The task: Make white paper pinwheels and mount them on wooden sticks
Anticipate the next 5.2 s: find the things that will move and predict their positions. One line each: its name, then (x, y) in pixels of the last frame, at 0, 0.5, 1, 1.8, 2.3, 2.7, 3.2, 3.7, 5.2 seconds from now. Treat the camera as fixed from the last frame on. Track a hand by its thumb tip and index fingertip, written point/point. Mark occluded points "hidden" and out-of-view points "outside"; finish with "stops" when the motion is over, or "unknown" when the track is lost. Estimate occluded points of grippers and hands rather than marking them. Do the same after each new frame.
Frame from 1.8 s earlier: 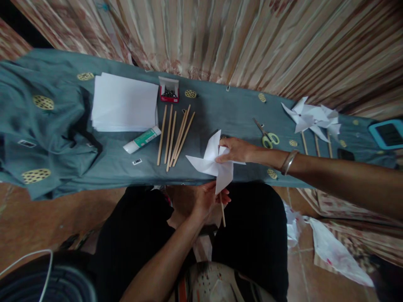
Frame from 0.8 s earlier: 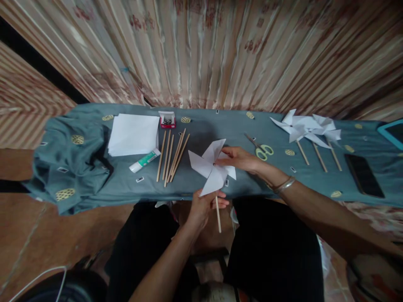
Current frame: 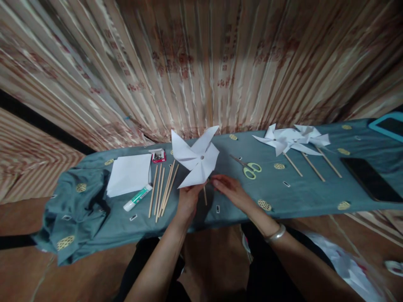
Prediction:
white paper pinwheel on a wooden stick: (202, 158) (206, 163) (203, 159) (206, 152) (205, 152) (210, 157) (212, 157) (215, 162) (214, 162)
left hand: (209, 179)/(205, 173) (207, 183)/(205, 181) (205, 184)/(205, 182) (207, 187)/(209, 183) (205, 185)/(207, 181) (204, 186)/(206, 181) (206, 187)/(209, 183) (206, 189)/(208, 186) (205, 190)/(209, 188)
right hand: (212, 183)/(209, 181) (201, 193)/(196, 196) (207, 188)/(203, 185) (225, 166)/(221, 160) (215, 180)/(214, 185) (238, 161)/(237, 158) (216, 182)/(213, 176) (244, 158)/(245, 150) (212, 189)/(209, 181)

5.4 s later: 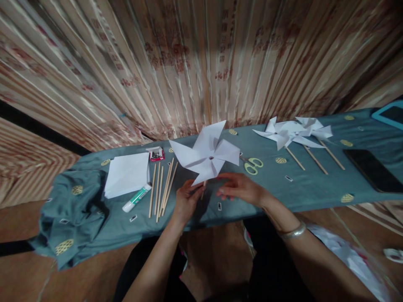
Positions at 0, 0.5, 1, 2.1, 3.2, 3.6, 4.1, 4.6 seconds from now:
white paper pinwheel on a wooden stick: (211, 158) (214, 157) (212, 157) (207, 157) (210, 152) (210, 141) (271, 114) (272, 130)
left hand: (204, 187)/(207, 184) (207, 187)/(209, 183) (205, 187)/(208, 184) (205, 186)/(208, 182) (212, 185)/(213, 181) (216, 182)/(216, 175) (215, 187)/(214, 179) (213, 189)/(213, 181)
right hand: (218, 191)/(214, 181) (229, 170)/(229, 166) (235, 177)/(232, 178) (214, 195)/(210, 187) (216, 195)/(215, 196) (215, 190)/(215, 196) (271, 161)/(273, 168) (286, 162)/(290, 170)

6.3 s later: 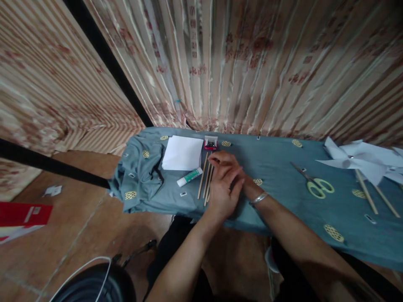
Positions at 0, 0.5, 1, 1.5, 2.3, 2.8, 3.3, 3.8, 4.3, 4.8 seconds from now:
square white paper sheet: (183, 153) (183, 153) (183, 153) (181, 153) (188, 132) (248, 163) (262, 174) (263, 172) (248, 169) (246, 170)
left hand: (243, 179)/(245, 171) (242, 185)/(240, 170) (243, 185)/(241, 170) (244, 185)/(244, 171) (228, 174)/(208, 151) (236, 170)/(234, 167) (243, 173)/(248, 171) (241, 173)/(249, 170) (232, 171)/(238, 171) (229, 181)/(226, 172)

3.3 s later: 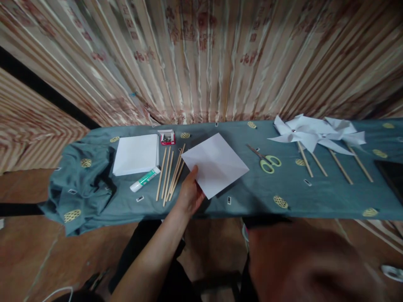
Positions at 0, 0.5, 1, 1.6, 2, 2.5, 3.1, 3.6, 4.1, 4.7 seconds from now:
square white paper sheet: (215, 164) (212, 163) (198, 162) (194, 164) (201, 164) (209, 161) (216, 181) (222, 182) (230, 179) (240, 178)
square white paper sheet: hidden hidden hidden (181, 167) (135, 158) (130, 163) stops
left hand: (197, 167)/(204, 163) (195, 167)/(203, 163) (183, 168)/(191, 165) (178, 179)/(176, 170) (132, 173)/(123, 162) (136, 181)/(90, 165) (198, 200)/(200, 178) (196, 193)/(201, 185) (208, 196)/(213, 187) (218, 196)/(225, 185)
right hand: (253, 248)/(238, 250) (219, 193)/(211, 190) (203, 184)/(205, 187) (206, 177)/(211, 175) (217, 174)/(222, 172) (236, 168)/(238, 167) (226, 205)/(223, 207) (244, 202)/(238, 203) (257, 194)/(246, 182) (236, 202)/(232, 193)

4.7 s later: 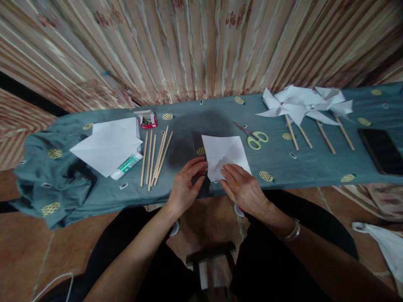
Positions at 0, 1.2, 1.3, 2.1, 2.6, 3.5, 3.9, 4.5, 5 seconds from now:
square white paper sheet: (225, 157) (214, 166) (214, 165) (213, 166) (213, 166) (214, 167) stops
left hand: (202, 176)/(209, 165) (198, 177)/(197, 159) (200, 177)/(202, 161) (217, 196)/(222, 176) (218, 197)/(221, 177) (217, 197)/(221, 177) (204, 195)/(207, 175) (186, 196)/(187, 176) (191, 186)/(186, 163)
right hand: (221, 180)/(218, 173) (226, 163)/(224, 161) (226, 161)/(224, 160) (225, 159)/(224, 159) (225, 160)/(225, 160) (223, 174)/(228, 156) (226, 177)/(232, 156) (247, 179)/(254, 158) (230, 175)/(230, 163)

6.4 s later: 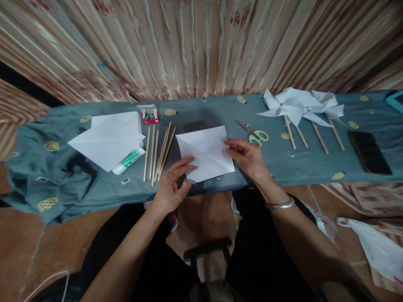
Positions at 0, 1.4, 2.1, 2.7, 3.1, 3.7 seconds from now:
square white paper sheet: (206, 154) (194, 130) (192, 128) (195, 136) (211, 129) (176, 121)
green-handled scissors: (253, 134) (243, 138) (232, 150) (244, 133) (244, 130) (225, 150)
left hand: (188, 179)/(198, 169) (190, 145)/(186, 141) (190, 142)/(185, 136) (187, 147)/(185, 140) (193, 143)/(190, 139) (185, 136)/(173, 126)
right hand: (226, 152)/(223, 145) (247, 141)/(247, 134) (235, 155)/(230, 147) (229, 142)/(234, 130) (226, 136)/(232, 135) (217, 151)/(213, 153)

